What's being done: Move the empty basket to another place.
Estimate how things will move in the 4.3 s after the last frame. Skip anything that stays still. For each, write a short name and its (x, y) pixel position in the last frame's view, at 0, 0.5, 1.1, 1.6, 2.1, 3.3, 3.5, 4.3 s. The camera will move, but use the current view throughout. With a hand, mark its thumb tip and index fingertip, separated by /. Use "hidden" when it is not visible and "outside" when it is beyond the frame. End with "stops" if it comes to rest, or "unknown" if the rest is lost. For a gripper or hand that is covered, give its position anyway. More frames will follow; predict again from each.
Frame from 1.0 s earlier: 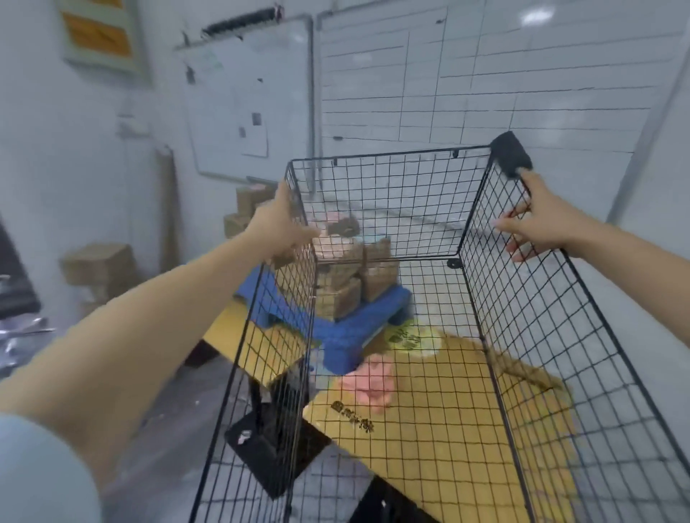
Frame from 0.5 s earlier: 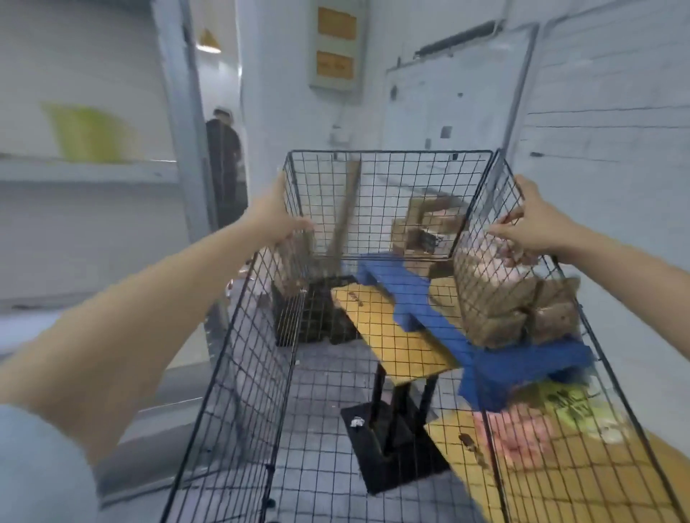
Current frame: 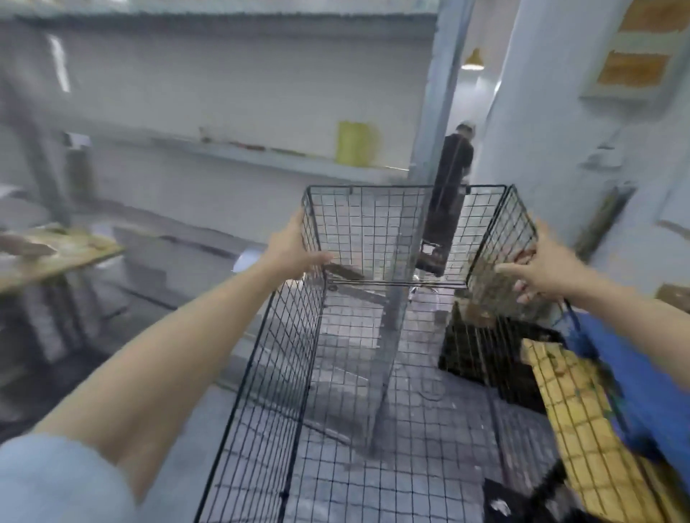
black wire mesh basket: (397, 372) (238, 343) (100, 364) (3, 435) outside outside outside outside
left hand: (334, 260)/(303, 206) (146, 256)/(92, 229) outside outside outside outside outside outside
right hand: (493, 272)/(521, 215) (292, 250)/(301, 201) (108, 256)/(97, 207) outside outside outside outside outside

